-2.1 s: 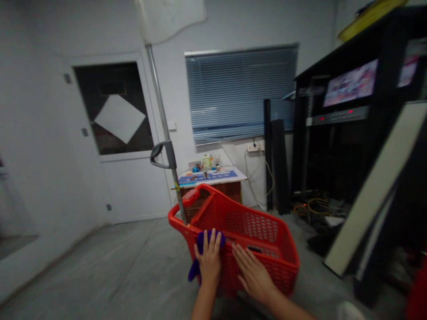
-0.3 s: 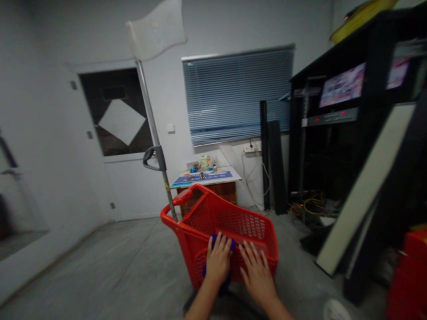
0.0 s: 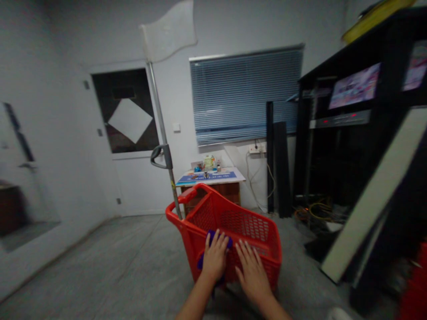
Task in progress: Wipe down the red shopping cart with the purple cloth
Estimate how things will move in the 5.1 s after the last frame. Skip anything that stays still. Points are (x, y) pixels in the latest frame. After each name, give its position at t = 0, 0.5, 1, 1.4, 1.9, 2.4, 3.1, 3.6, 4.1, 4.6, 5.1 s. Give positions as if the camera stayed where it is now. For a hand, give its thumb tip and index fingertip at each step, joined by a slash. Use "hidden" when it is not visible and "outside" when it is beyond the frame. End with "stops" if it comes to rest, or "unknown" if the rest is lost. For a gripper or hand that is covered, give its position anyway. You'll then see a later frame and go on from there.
right hand: (239, 266)/(236, 245) (236, 266)/(236, 244) (235, 265)/(235, 245) (234, 263)/(235, 244) (232, 257)/(233, 240) (231, 258)/(233, 241) (230, 258)/(233, 241) (228, 262)/(231, 244) (231, 265)/(235, 246) (228, 266)/(233, 246) (232, 268)/(236, 249)

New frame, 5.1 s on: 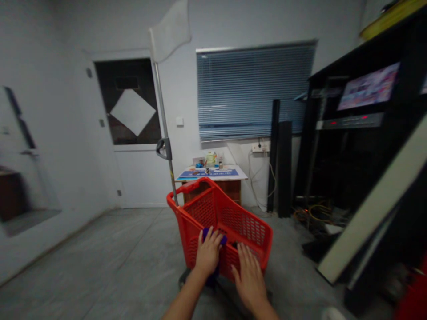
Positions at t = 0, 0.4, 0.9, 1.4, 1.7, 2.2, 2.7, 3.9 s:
purple cloth: (210, 240) (210, 241) (210, 241) (214, 245) (212, 243) (215, 248) (210, 245) (212, 250)
right hand: (232, 264)/(236, 246) (230, 267)/(234, 247) (229, 267)/(234, 247) (228, 268)/(233, 248) (228, 268)/(233, 247) (228, 268)/(233, 247) (228, 267)/(233, 247) (223, 277)/(229, 254)

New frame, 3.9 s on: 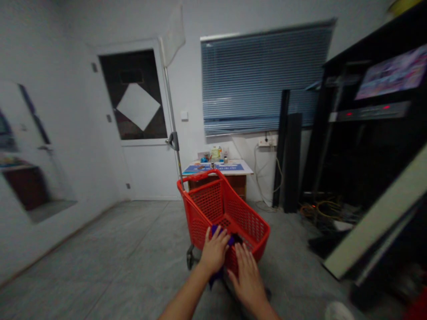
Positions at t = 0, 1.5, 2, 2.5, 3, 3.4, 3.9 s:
right hand: (229, 268)/(235, 246) (236, 267)/(242, 245) (233, 268)/(240, 245) (233, 269)/(240, 245) (240, 263)/(241, 243) (235, 262)/(238, 242) (234, 263)/(236, 242)

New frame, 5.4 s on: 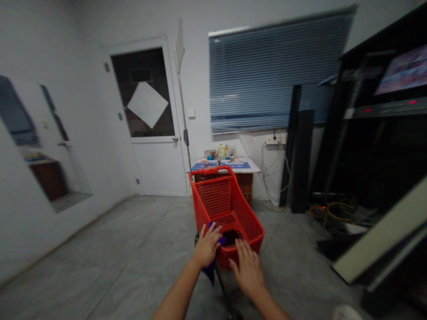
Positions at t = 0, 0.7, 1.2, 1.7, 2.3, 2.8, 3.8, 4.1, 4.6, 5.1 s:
purple cloth: (211, 246) (212, 243) (202, 237) (205, 240) (210, 242) (208, 244) (207, 241) (207, 242) (207, 243) (199, 241)
left hand: (217, 243)/(224, 237) (216, 247)/(222, 240) (208, 242)/(214, 234) (215, 243)/(219, 233) (216, 245)/(221, 235) (215, 246)/(221, 236) (215, 246)/(219, 236) (212, 245)/(216, 235) (211, 246)/(217, 236) (206, 242)/(211, 233)
right hand: (230, 258)/(236, 241) (233, 253)/(238, 236) (222, 258)/(226, 238) (221, 258)/(227, 235) (225, 254)/(228, 236) (226, 252)/(226, 236) (224, 254)/(227, 235) (226, 254)/(228, 235) (223, 252)/(226, 236) (223, 259)/(227, 240)

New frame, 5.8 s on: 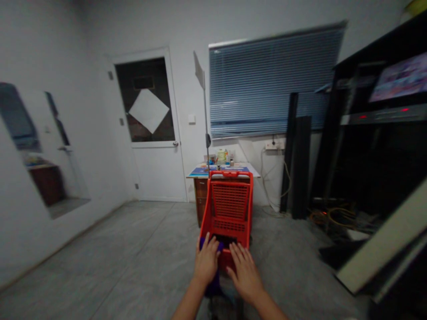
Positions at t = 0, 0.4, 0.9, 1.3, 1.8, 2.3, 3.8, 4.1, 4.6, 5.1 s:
red shopping cart: (228, 218) (227, 218) (227, 217) (227, 218) (226, 217) (226, 218) (236, 220) (239, 220) stops
purple cloth: (211, 258) (211, 260) (210, 259) (213, 256) (218, 256) (217, 257) (210, 263) (214, 271) (216, 266) (216, 259)
left hand: (216, 251)/(220, 242) (217, 251)/(221, 242) (215, 250)/(219, 242) (218, 253)/(223, 243) (225, 254)/(229, 244) (223, 254)/(228, 245) (218, 251)/(222, 242) (220, 251)/(223, 241) (222, 255)/(227, 241) (224, 253)/(228, 240)

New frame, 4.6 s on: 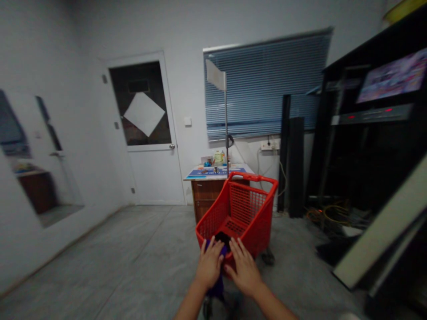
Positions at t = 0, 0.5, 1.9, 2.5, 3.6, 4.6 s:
red shopping cart: (238, 222) (238, 222) (236, 221) (239, 222) (246, 225) (256, 230)
left hand: (220, 257)/(225, 243) (222, 255)/(226, 241) (220, 250)/(224, 242) (214, 248)/(219, 241) (213, 247)/(216, 238) (215, 245)/(219, 237)
right hand: (225, 265)/(230, 242) (226, 264)/(230, 242) (232, 252)/(235, 235) (229, 255)/(232, 238) (226, 248)/(227, 234) (225, 254)/(227, 235)

